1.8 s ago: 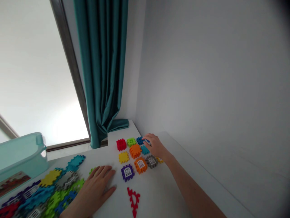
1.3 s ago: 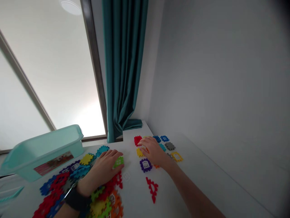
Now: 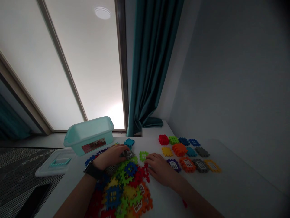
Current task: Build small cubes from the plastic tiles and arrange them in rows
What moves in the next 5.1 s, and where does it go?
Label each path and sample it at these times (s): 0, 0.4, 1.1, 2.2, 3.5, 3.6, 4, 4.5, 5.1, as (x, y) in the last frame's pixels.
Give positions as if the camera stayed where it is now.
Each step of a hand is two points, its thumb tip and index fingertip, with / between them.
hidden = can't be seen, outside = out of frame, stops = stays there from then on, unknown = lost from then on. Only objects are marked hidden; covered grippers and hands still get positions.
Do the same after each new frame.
gray square tile: (126, 154) (127, 154) (128, 153) (146, 154) (147, 152) (147, 152) (146, 151) (149, 152) (150, 154)
left hand: (125, 159)/(130, 154) (125, 159)/(130, 152) (126, 159)/(130, 152) (144, 162)/(146, 151) (145, 160)/(144, 149) (145, 159)/(144, 149) (145, 160)/(143, 150) (143, 152)/(142, 154) (147, 156)/(144, 161)
right hand: (148, 168)/(144, 167) (148, 168)/(144, 167) (149, 169)/(144, 167) (151, 160)/(149, 152) (154, 158)/(150, 155) (154, 158)/(150, 155) (155, 158)/(150, 155) (156, 150)/(155, 152) (157, 149)/(156, 153)

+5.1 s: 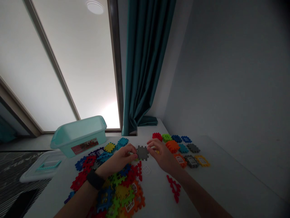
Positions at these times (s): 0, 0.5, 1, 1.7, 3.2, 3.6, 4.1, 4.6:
gray square tile: (142, 153) (138, 152) (140, 150) (146, 153) (194, 147) stops
left hand: (139, 155)/(136, 160) (136, 160)/(134, 153) (136, 157)/(134, 146) (143, 161)/(140, 150) (156, 177)/(160, 174) (154, 177)/(158, 173) (154, 176)/(158, 173) (156, 177)/(159, 173)
right hand: (149, 147)/(148, 151) (147, 155)/(144, 156) (146, 157)/(144, 152) (148, 160)/(148, 153) (199, 150)/(196, 146) (196, 152)/(194, 147) (196, 152)/(194, 147) (198, 150)/(194, 148)

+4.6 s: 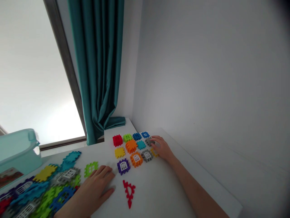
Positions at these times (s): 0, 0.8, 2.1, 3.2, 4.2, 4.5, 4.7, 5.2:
lime green window tile: (91, 169) (91, 169) (94, 163) (90, 157) (96, 155) (99, 159) stops
left hand: (110, 188)/(115, 181) (74, 175)/(80, 163) (87, 177)/(91, 155) (84, 168)/(87, 150) (90, 166)/(93, 158) (93, 171)/(94, 152) (92, 171)/(94, 155) (91, 170)/(91, 156)
right hand: (152, 144)/(150, 142) (122, 152)/(118, 150) (98, 169)/(93, 160) (95, 164)/(90, 162) (100, 155)/(99, 157) (102, 151)/(102, 154) (100, 152)/(100, 155) (103, 152)/(100, 150)

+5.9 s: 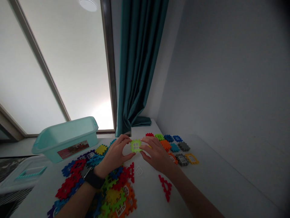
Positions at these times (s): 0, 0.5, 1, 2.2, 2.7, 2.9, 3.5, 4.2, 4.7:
lime green window tile: (136, 146) (137, 144) (137, 146) (135, 146) (136, 147) (137, 147) (149, 146) (160, 151) (159, 133)
left hand: (133, 153)/(133, 144) (133, 147)/(132, 146) (132, 143)/(130, 151) (132, 154)/(133, 143) (131, 153)/(134, 140) (132, 154)/(135, 141) (137, 157)/(138, 143) (153, 156)/(156, 148) (154, 135)/(155, 131)
right hand: (143, 151)/(139, 150) (145, 146)/(144, 147) (141, 148)/(145, 153) (141, 153)/(139, 147) (142, 153)/(139, 148) (141, 153)/(139, 148) (152, 152)/(150, 147) (165, 158)/(164, 154) (184, 151)/(181, 143)

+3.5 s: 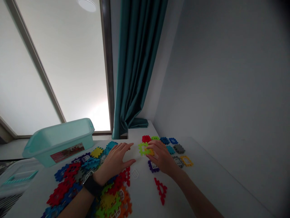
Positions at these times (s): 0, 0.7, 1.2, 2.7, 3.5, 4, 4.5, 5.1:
lime green window tile: (145, 149) (155, 154) (155, 135) (156, 138) stops
left hand: (133, 160)/(134, 146) (149, 159)/(152, 151) (150, 138)/(151, 134) (153, 140)/(152, 138) (152, 142)/(152, 139) (138, 153)/(140, 151) (118, 168)/(120, 168) (99, 185)/(104, 182)
right hand: (148, 155)/(146, 150) (161, 161)/(160, 157) (180, 154)/(177, 146) (181, 154)/(178, 145) (176, 156)/(172, 149) (161, 160)/(156, 156) (144, 172)/(137, 165) (120, 183)/(115, 177)

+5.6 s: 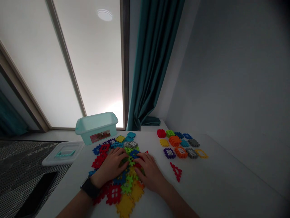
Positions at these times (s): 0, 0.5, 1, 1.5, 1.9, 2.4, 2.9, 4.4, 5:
yellow square tile: (133, 171) (133, 171) (133, 171) (135, 168) (136, 165) (137, 159) (137, 159) (137, 157) (135, 160)
left hand: (127, 162)/(128, 161) (127, 162)/(129, 160) (130, 168)/(133, 165) (132, 169)/(135, 170) (130, 162)/(133, 164) (133, 164)/(134, 155) (133, 164)/(132, 154) (133, 163)/(132, 156) (128, 161)/(132, 154)
right hand: (137, 169)/(133, 163) (143, 164)/(139, 160) (141, 170)/(137, 162) (142, 168)/(137, 162) (146, 165)/(138, 160) (141, 161)/(143, 166) (143, 159)/(142, 160) (142, 165)/(140, 153) (142, 166)/(137, 158)

